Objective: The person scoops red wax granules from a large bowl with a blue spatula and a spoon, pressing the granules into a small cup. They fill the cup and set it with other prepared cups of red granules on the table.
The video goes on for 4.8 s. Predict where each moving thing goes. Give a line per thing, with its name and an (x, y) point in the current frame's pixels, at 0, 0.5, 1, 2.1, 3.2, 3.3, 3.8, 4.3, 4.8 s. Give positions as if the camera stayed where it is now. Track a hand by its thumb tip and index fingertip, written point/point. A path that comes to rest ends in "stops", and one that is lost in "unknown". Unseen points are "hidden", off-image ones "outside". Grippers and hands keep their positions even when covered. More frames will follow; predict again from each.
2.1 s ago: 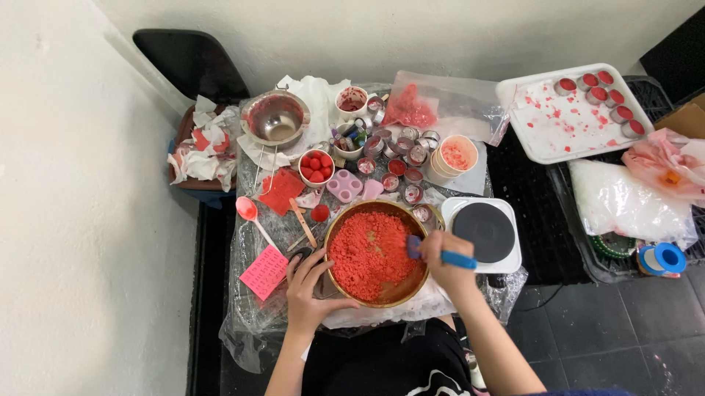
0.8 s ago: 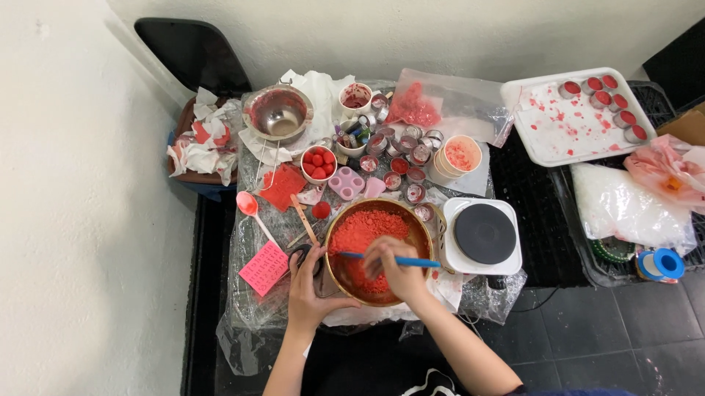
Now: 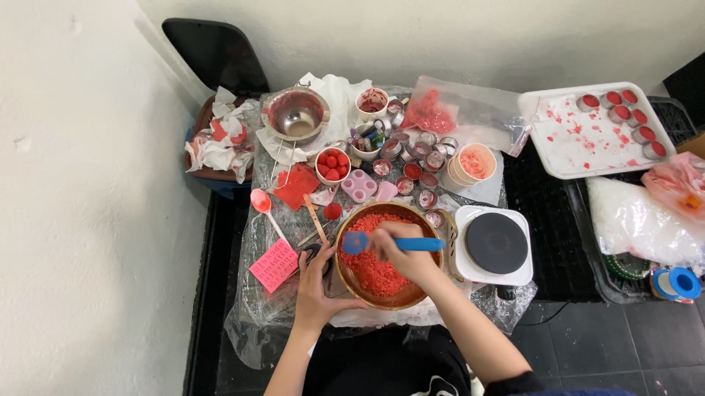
blue spatula: (392, 243) (402, 227) (438, 259) (428, 259) (404, 256) (422, 249) (405, 240) stops
right hand: (377, 232)/(372, 248) (383, 216)/(381, 228) (425, 243)/(423, 263) (430, 263)/(422, 269) (404, 254)/(402, 267) (429, 234)/(427, 254) (405, 237)/(401, 251) (417, 224)/(412, 244) (414, 230)/(404, 246)

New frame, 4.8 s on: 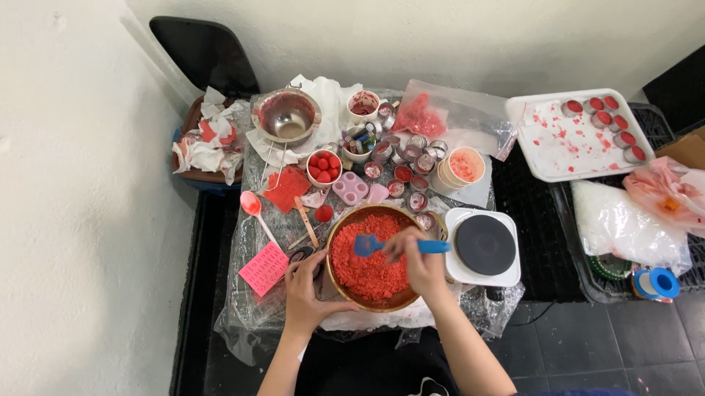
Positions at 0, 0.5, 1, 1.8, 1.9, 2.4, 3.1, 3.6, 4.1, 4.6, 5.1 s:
blue spatula: (401, 246) (375, 253) (398, 260) (440, 253) (422, 253) (414, 261) (396, 270) (417, 230) (456, 273) (462, 272) (463, 276)
left hand: (360, 312)/(323, 253) (359, 313)/(324, 253) (359, 314)/(325, 255) (359, 313)/(325, 255) (359, 312)/(326, 256) (360, 312)/(325, 254) (359, 310)/(326, 255) (360, 311)/(335, 272) stops
right hand: (410, 235)/(399, 250) (373, 249)/(366, 263) (404, 244)/(402, 262) (445, 241)/(437, 260) (422, 250)/(418, 267) (416, 251)/(415, 273) (396, 258)/(401, 279) (415, 241)/(407, 229) (458, 256)/(450, 270) (472, 258)/(461, 271) (472, 263)/(461, 274)

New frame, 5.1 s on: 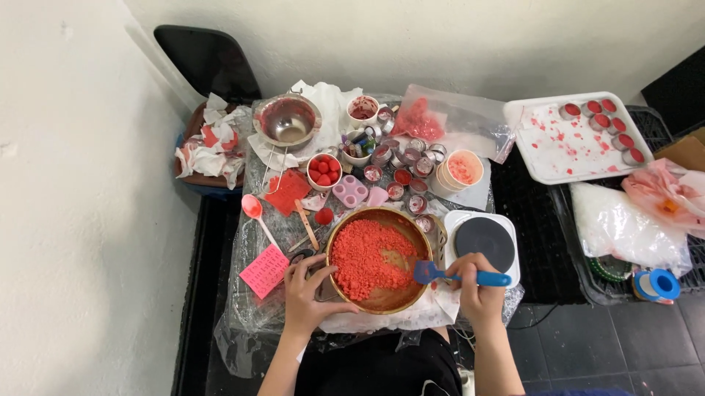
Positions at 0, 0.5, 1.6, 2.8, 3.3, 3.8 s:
blue spatula: (460, 276) (453, 274) (364, 225) (378, 239) (438, 246) (427, 277)
right hand: (469, 263)/(458, 274) (456, 257)/(445, 267) (362, 221)/(364, 222) (376, 241)/(376, 239) (441, 231)/(435, 253) (423, 266)/(419, 279)

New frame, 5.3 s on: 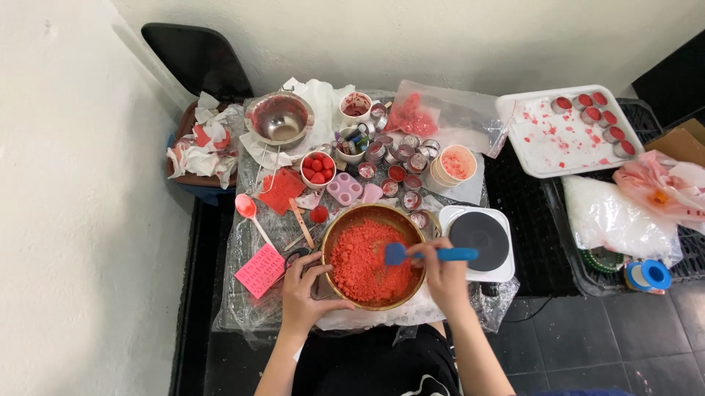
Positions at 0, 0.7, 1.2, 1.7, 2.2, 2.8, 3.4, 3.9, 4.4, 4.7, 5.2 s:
blue spatula: (431, 254) (417, 238) (389, 252) (443, 238) (412, 261) (410, 229) (413, 255) (419, 253) (409, 265) (413, 263) (460, 235)
paper cup with pink wax residue: (456, 164) (456, 164) (456, 164) (456, 164) (456, 164) (456, 164) (456, 164) (456, 164) (455, 160) (458, 150) (321, 223)
left hand: (355, 307)/(330, 268) (355, 306)/(329, 267) (354, 304)/(328, 265) (354, 305)/(328, 267) (354, 303)/(327, 264) (351, 306)/(327, 261) (351, 300)/(327, 261) (430, 199)/(425, 150) (454, 181)/(447, 144) (457, 173)/(449, 130) (336, 245)/(305, 206)
right hand: (427, 246)/(421, 253) (418, 229)/(412, 234) (385, 248)/(382, 254) (439, 226)/(432, 242) (411, 250)/(404, 262) (418, 216)/(409, 222) (413, 248)/(405, 257) (416, 250)/(411, 256) (407, 264)/(404, 268) (411, 264)/(408, 267) (468, 237)/(471, 229)

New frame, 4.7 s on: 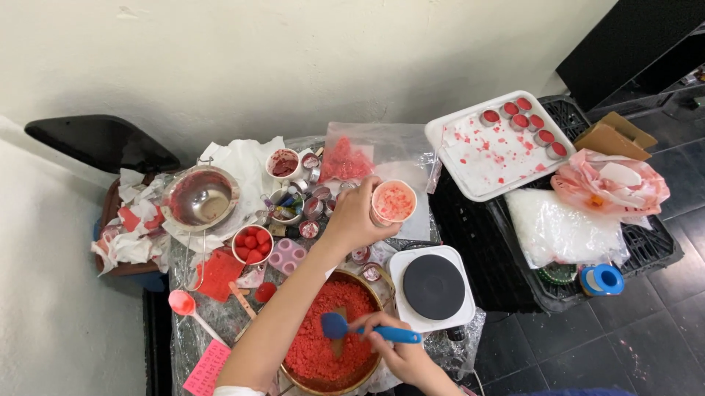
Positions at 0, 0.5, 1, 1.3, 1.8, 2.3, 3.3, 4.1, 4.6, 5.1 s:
blue spatula: (371, 330) (414, 288) (346, 279) (355, 286) (397, 291) (399, 288) (418, 301) (371, 279) (335, 280) (375, 261)
paper cup with pink wax residue: (392, 204) (256, 329) (259, 342) (260, 345) (322, 330) (296, 329) (275, 335) (273, 322) (271, 327) (283, 324)
left hand: (397, 227)/(380, 183) (280, 343)/(233, 313) (282, 350)/(230, 335) (283, 352)/(230, 337) (337, 352)/(299, 314) (312, 348)/(274, 316) (298, 347)/(254, 320) (296, 337)/(255, 313) (294, 338)/(249, 317) (304, 339)/(260, 313)
right hand: (369, 332)/(367, 335) (421, 293)/(421, 285) (350, 275)/(348, 271) (356, 277)/(353, 278) (398, 295)/(398, 291) (402, 296)/(402, 292) (436, 300)/(430, 303) (381, 281)/(378, 278) (330, 269)/(332, 274) (389, 241)/(382, 245)

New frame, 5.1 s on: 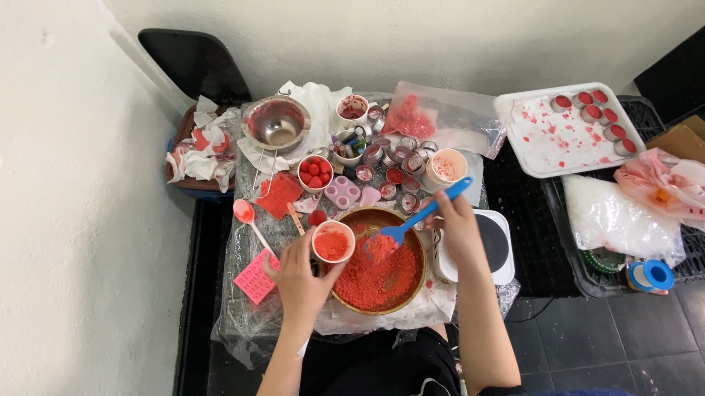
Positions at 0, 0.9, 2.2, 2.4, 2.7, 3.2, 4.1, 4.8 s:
blue spatula: (420, 216) (425, 213) (295, 143) stops
paper cup with pink wax residue: (333, 243) (327, 241) (197, 246) (198, 247) (202, 247) (223, 247) (308, 261) (349, 255)
red-stained white plastic spoon: (253, 227) (253, 227) (253, 227) (255, 217) (254, 212) (254, 201) (402, 235) (438, 228)
left hand: (348, 263)/(314, 229) (343, 264)/(310, 227) (223, 255)/(170, 244) (222, 256)/(169, 245) (226, 256)/(175, 244) (245, 257)/(194, 243) (327, 279)/(287, 251) (363, 276)/(331, 239)
right hand: (441, 193)/(433, 197) (459, 199)/(452, 203) (275, 240)/(265, 239) (271, 237)/(272, 236) (268, 233)/(267, 230) (280, 227)/(266, 222) (405, 238)/(402, 234) (440, 229)/(453, 222)

